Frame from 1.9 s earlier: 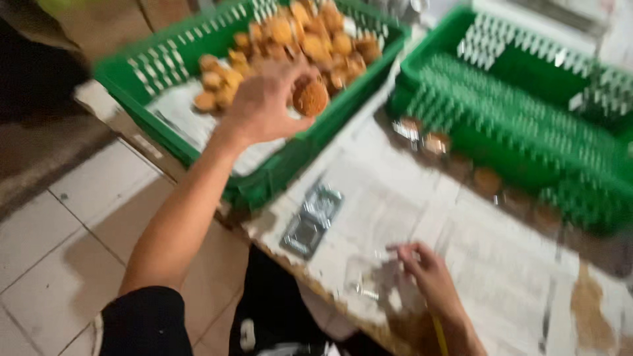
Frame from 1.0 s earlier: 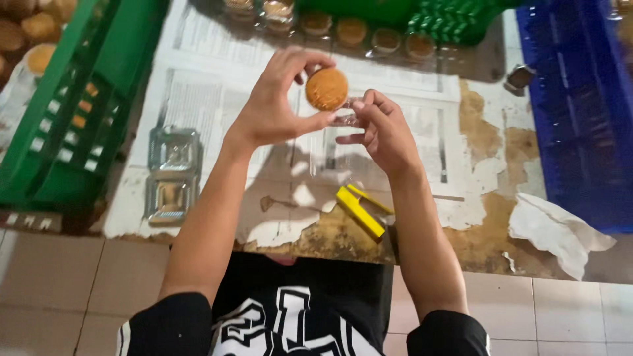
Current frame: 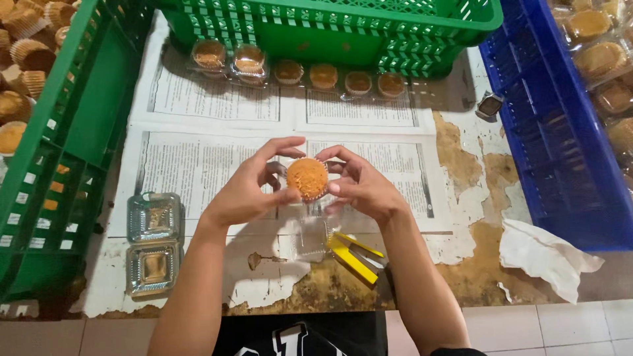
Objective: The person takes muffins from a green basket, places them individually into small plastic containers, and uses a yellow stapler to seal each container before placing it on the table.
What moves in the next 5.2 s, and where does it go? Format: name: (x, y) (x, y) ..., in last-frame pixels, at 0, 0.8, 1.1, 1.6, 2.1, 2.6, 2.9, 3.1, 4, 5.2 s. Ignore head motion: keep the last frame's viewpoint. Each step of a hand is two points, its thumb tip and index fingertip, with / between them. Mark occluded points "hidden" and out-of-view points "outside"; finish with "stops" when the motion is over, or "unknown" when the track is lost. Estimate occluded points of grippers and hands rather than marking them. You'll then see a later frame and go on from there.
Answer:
golden muffin in paper cup: (308, 178) (275, 139) (290, 155) (292, 161) (293, 169) (296, 171) (290, 172) (267, 156) (299, 177) (291, 185)
clear plastic clamshell container: (311, 206) (276, 169) (290, 163) (292, 162) (293, 168) (295, 169) (289, 170) (267, 155) (295, 174) (287, 182)
yellow stapler: (356, 258) (356, 258) (356, 258) (356, 258) (356, 258) (356, 258) (356, 258) (356, 258) (345, 144) (346, 146)
left hand: (305, 201)/(304, 146) (266, 135)/(271, 126) (285, 148)/(288, 131) (300, 170)/(299, 138) (301, 175)/(306, 148) (304, 169)/(307, 142) (300, 159)/(300, 147) (277, 143)/(277, 133) (313, 166)/(312, 156) (311, 173)/(305, 162)
right hand: (327, 189)/(315, 161) (302, 184)/(306, 164) (305, 175)/(317, 166) (304, 172)/(320, 156) (313, 162)/(318, 150) (319, 156)/(322, 159) (325, 153)/(328, 157) (329, 197)/(341, 185) (386, 129)/(377, 112) (340, 158)/(341, 127)

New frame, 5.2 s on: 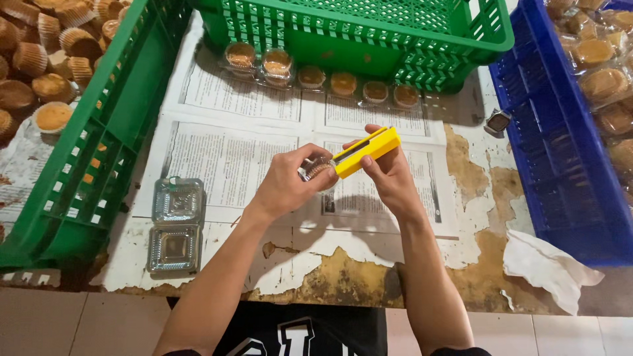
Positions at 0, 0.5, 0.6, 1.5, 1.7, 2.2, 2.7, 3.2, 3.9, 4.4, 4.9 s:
golden muffin in paper cup: (321, 176) (323, 178) (324, 179) (325, 182) (321, 180) (313, 167) (321, 138) (311, 71) stops
clear plastic clamshell container: (318, 173) (321, 175) (321, 176) (322, 179) (319, 179) (312, 166) (321, 140) (311, 72) stops
yellow stapler: (365, 151) (364, 153) (364, 152) (386, 141) (397, 143) (335, 202) stops
crumpled white tissue: (549, 268) (549, 268) (549, 268) (549, 268) (549, 268) (549, 268) (549, 268) (549, 268) (549, 268) (554, 278) (527, 249)
left hand: (334, 170)/(328, 161) (336, 175)/(330, 163) (336, 176)/(331, 163) (340, 176)/(334, 158) (336, 171)/(330, 156) (320, 152)/(313, 149) (313, 147)/(310, 149) (314, 157)/(305, 132) (326, 167)/(324, 154) (324, 172)/(324, 161) (330, 168)/(327, 161)
right hand: (362, 159)/(364, 131) (362, 160)/(361, 135) (362, 160)/(362, 136) (384, 144)/(387, 122) (397, 140)/(394, 129) (325, 207)/(333, 167) (321, 156)/(340, 127) (311, 83)/(328, 56) (422, 195)/(420, 176) (509, 263)/(540, 260) (544, 253)/(561, 256)

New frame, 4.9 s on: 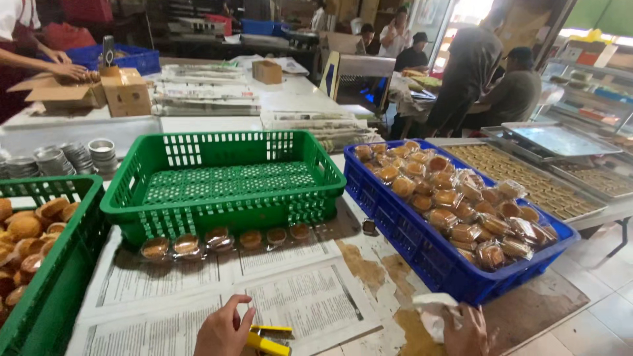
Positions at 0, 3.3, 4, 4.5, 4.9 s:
crumpled white tissue: (437, 313) (393, 301) (392, 314) hidden hidden
left hand: (253, 312)/(250, 306) (253, 311)/(250, 301) (236, 313)/(236, 306) outside outside
right hand: (447, 311)/(458, 307) (432, 310)/(445, 305) (415, 305)/(411, 297) outside outside

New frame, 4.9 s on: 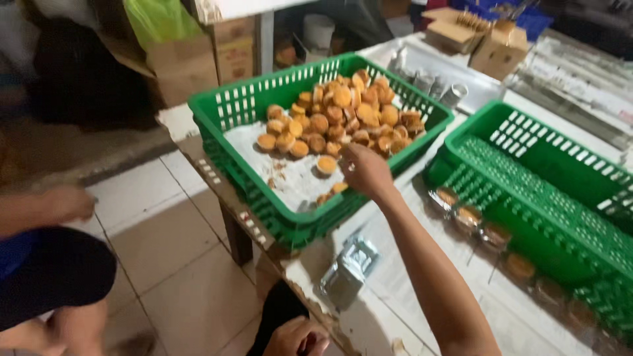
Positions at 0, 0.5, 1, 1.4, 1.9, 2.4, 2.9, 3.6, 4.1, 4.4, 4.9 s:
golden muffin in paper cup: (326, 165) (321, 163) (321, 171) (332, 150) (366, 206) (385, 238) (423, 272) (414, 280) (401, 286) (403, 283) (404, 282)
stack of open plastic containers: (349, 270) (349, 270) (349, 270) (349, 270) (349, 270) (349, 270) (352, 265) (347, 262) (361, 265) (357, 265) (351, 268)
right hand: (344, 161)/(343, 155) (313, 166)/(318, 147) (318, 168)/(316, 148) (325, 163)/(325, 142) (357, 221)/(353, 189) (378, 253)/(374, 220) (411, 287)/(411, 253) (405, 295)/(405, 263) (394, 298)/(390, 266) (395, 296)/(392, 265) (392, 292)/(397, 257)

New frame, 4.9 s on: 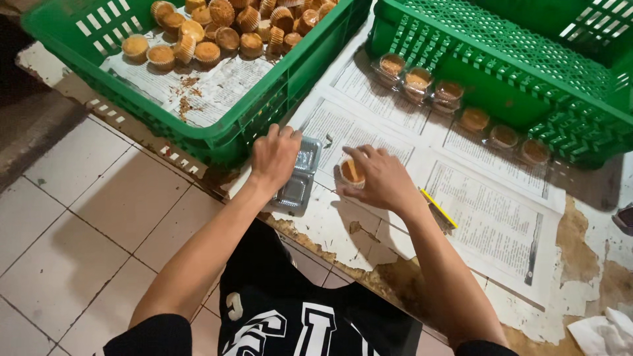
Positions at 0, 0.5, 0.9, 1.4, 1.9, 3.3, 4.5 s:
golden muffin in paper cup: (352, 172) (352, 173) (352, 173) (352, 173) (350, 174) (354, 228) (360, 256)
clear plastic clamshell container: hidden hidden (297, 171) (294, 182) (303, 223) (351, 255) (361, 253)
left hand: (290, 142)/(293, 142) (290, 144)/(289, 138) (294, 144)/(292, 136) (302, 153)/(305, 148) (309, 189)/(315, 165) (334, 216)/(348, 207) (360, 254)/(360, 233)
right hand: (344, 186)/(344, 150) (313, 151)/(311, 139) (309, 145)/(309, 138) (319, 148)/(323, 144) (347, 196)/(344, 148) (370, 273)/(381, 225) (371, 252)/(383, 236)

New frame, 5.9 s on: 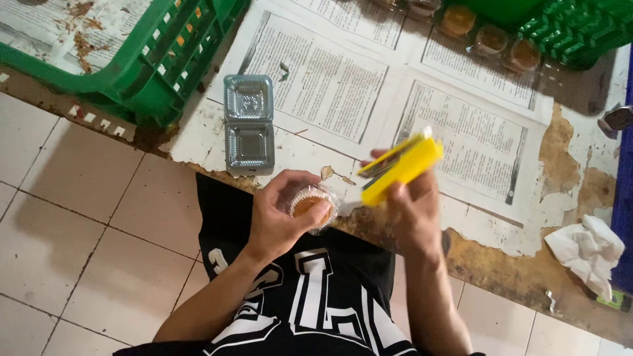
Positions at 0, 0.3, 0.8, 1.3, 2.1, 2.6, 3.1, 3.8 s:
yellow stapler: (400, 168) (380, 191) (378, 195) (384, 192) (368, 180) (375, 179) stops
golden muffin in paper cup: (311, 207) (314, 209) (316, 210) (321, 206) (325, 200) (385, 183) (411, 136) outside
clear plastic clamshell container: (313, 206) (314, 207) (314, 208) (319, 204) (327, 199) (385, 182) (411, 138) (492, 2)
left hand: (330, 207)/(319, 180) (334, 217)/(327, 187) (336, 219)/(331, 191) (341, 219)/(339, 188) (341, 196)/(332, 177) (364, 171)/(360, 176) (379, 170)/(378, 166) (351, 185)/(354, 180)
right hand: (379, 180)/(385, 151) (380, 214)/(374, 168) (372, 218)/(365, 178) (365, 210)/(366, 183) (354, 214)/(375, 164) (397, 199)/(407, 166) (425, 142)/(439, 121) outside

